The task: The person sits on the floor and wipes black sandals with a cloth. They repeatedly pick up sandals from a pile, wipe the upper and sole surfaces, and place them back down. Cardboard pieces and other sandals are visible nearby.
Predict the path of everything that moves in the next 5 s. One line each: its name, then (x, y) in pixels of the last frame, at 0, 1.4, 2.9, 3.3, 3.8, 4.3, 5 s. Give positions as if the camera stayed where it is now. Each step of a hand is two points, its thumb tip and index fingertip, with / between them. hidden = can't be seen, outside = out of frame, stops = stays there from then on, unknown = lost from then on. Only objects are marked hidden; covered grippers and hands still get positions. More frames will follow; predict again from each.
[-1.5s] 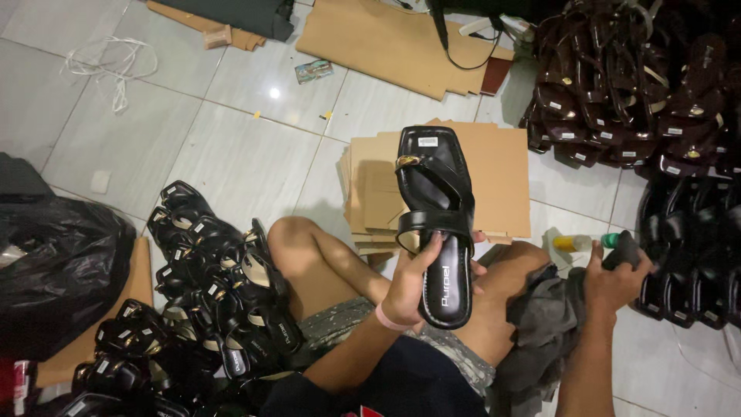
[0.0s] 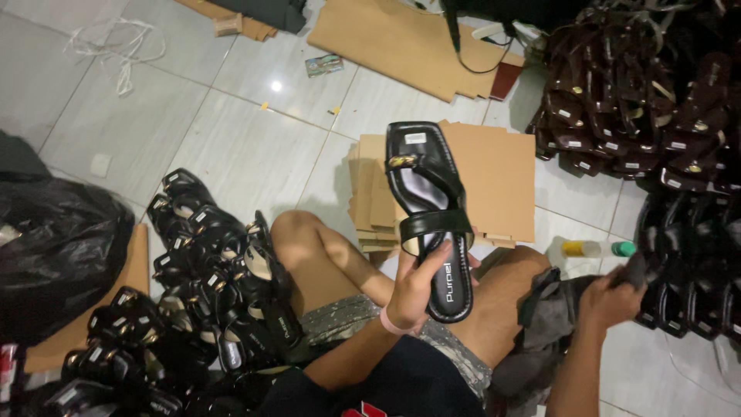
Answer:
black sandal with gold ornament: (431, 220) (447, 232) (436, 231) (444, 237) (424, 232) (425, 236) (429, 226)
dark grey wiping cloth: (553, 324) (497, 328) (493, 325) (490, 325) (490, 323) (494, 326) (490, 322)
left hand: (447, 243)/(460, 228) (432, 227)/(467, 245) (437, 230)/(439, 226) (440, 231)/(443, 231) (431, 234)/(429, 227) (421, 229)/(431, 226) (432, 244)/(432, 223)
right hand: (617, 269)/(622, 272) (465, 347)/(477, 332) (462, 336)/(482, 333) (457, 337)/(475, 332) (456, 336)/(474, 333) (466, 337)/(487, 335) (453, 339)/(473, 329)

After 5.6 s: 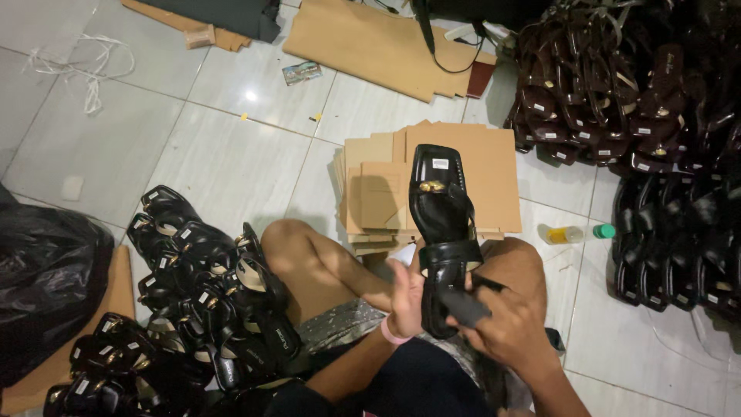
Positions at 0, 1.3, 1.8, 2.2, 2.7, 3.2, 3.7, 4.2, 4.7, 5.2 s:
black sandal with gold ornament: (443, 237) (463, 253) (458, 253) (457, 257) (453, 258) (415, 248) (426, 259) (436, 270) (445, 277) (447, 282)
dark grey wiping cloth: (475, 307) (484, 297) (522, 319) (525, 331) (529, 333) (519, 321) (481, 291) (484, 281) (476, 310) (483, 317)
left hand: (390, 265)/(441, 238) (416, 279)/(455, 245) (422, 281)/(449, 240) (440, 305)/(454, 251) (444, 316)/(441, 261) (411, 264)/(434, 256) (411, 280)/(439, 284) (425, 284)/(445, 313) (432, 293)/(448, 280) (435, 302)/(452, 300)
right hand: (451, 323)/(465, 308) (460, 311)/(476, 308) (460, 296)/(471, 304) (449, 304)/(459, 311) (443, 310)/(450, 310) (462, 339)/(468, 323) (462, 307)/(466, 293) (474, 303)/(484, 296) (457, 330)/(483, 331) (472, 343)/(499, 334)

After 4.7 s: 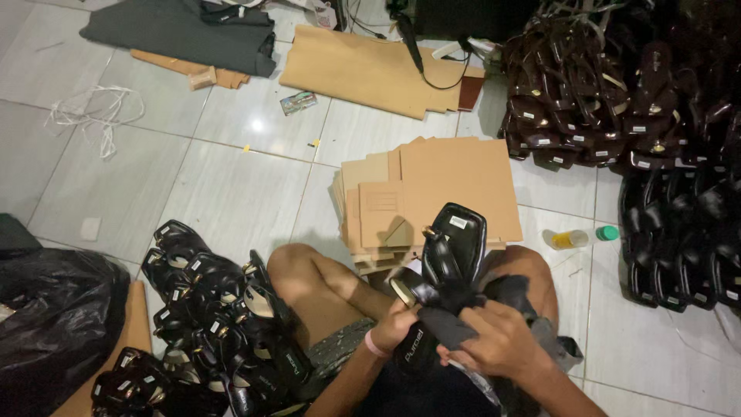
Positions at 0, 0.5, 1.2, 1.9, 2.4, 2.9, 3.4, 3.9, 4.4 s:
black sandal with gold ornament: (438, 287) (439, 292) (439, 295) (448, 294) (448, 291) (444, 288) (438, 248) (441, 251) (459, 274)
dark grey wiping cloth: (469, 319) (476, 324) (489, 304) (489, 320) (492, 320) (497, 324) (500, 308) (498, 296) (519, 331)
left hand: (426, 304)/(442, 290) (429, 313)/(446, 310) (431, 311)/(448, 319) (434, 310)/(451, 299) (438, 312)/(453, 304) (438, 317)/(442, 277) (441, 299)/(412, 237) (443, 302)/(422, 243) (431, 299)/(441, 287)
right hand: (452, 339)/(477, 339) (467, 352)/(494, 340) (475, 328)/(487, 313) (457, 343)/(482, 344) (456, 342)/(487, 348) (465, 351)/(481, 339) (485, 313)/(493, 304) (472, 296)/(491, 292) (466, 332)/(467, 324)

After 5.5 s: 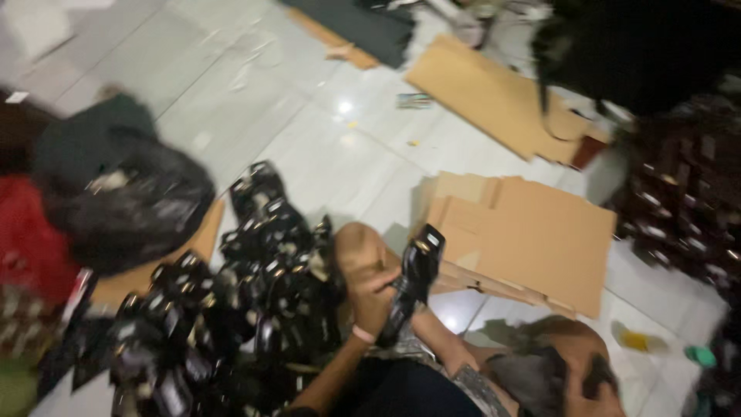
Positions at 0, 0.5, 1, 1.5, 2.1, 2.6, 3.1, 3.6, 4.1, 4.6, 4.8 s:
black sandal with gold ornament: (412, 281) (338, 278) (297, 254) (232, 237) hidden hidden hidden hidden hidden hidden hidden
dark grey wiping cloth: (538, 373) hidden hidden hidden (626, 386) outside outside outside outside outside outside
black sandal with gold ornament: (325, 255) (307, 251) (263, 222) (206, 244) hidden hidden hidden hidden hidden hidden hidden
left hand: (392, 286)/(395, 268) (330, 257)/(308, 253) (275, 233)/(267, 245) (224, 228)/(226, 238) (480, 300)/(476, 288) (588, 399)/(593, 391) (573, 385)/(575, 383) (654, 389)/(661, 382) (673, 390)/(682, 390) (664, 388)/(680, 353) outside
right hand: (513, 371)/(516, 363) (314, 291)/(313, 273) (243, 321)/(253, 300) (452, 306)/(464, 295) (718, 359)/(722, 365) outside outside outside outside outside outside

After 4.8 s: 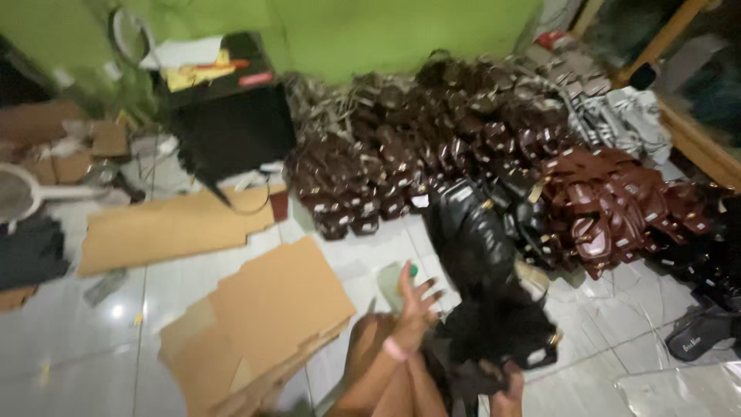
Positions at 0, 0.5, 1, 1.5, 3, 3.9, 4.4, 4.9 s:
dark grey wiping cloth: (463, 376) (457, 416) (433, 366) (425, 352) (423, 365) (428, 362) outside outside
stack of black sandals: (492, 284) outside outside outside outside outside stops
small bottle of yellow liquid: (403, 297) (403, 297) (403, 297) (403, 297) (433, 308) (399, 316) stops
left hand: (430, 308)/(410, 270) outside outside outside outside outside outside outside
right hand: (513, 346)/(499, 334) (441, 386)/(451, 401) (400, 312)/(414, 300) (406, 306)/(425, 318) (454, 312)/(452, 304) (423, 345)/(427, 338) outside outside

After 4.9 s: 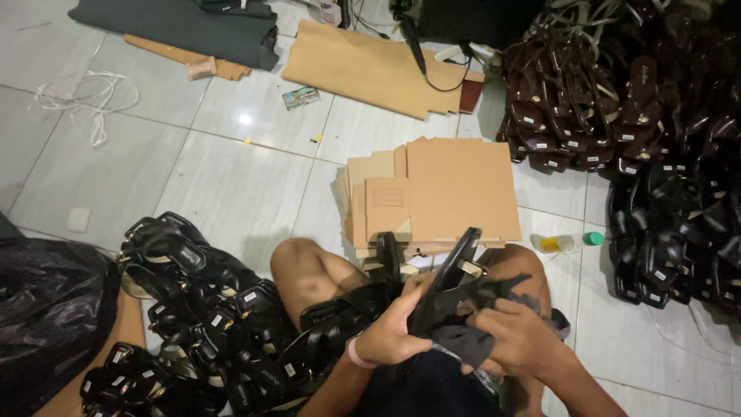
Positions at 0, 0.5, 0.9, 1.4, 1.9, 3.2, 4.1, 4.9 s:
dark grey wiping cloth: (475, 336) (459, 326) (497, 282) (473, 323) (502, 327) (517, 327) (524, 329) (530, 335)
black sandal with gold ornament: (445, 292) (443, 294) (441, 291) (445, 286) (440, 296) (424, 284) (424, 282) (423, 276)
left hand: (435, 343)/(448, 276) (444, 346)/(444, 270) (431, 342)/(449, 286) (444, 322)/(448, 284) (433, 330)/(444, 285) (416, 290)/(428, 278) (424, 315)/(408, 263) (421, 320)/(404, 267)
right hand: (468, 353)/(475, 327) (459, 348)/(475, 337) (479, 294)/(493, 276) (466, 350)/(467, 320) (478, 337)/(484, 324) (464, 329)/(475, 316) (437, 333)/(447, 326) (438, 325)/(448, 324)

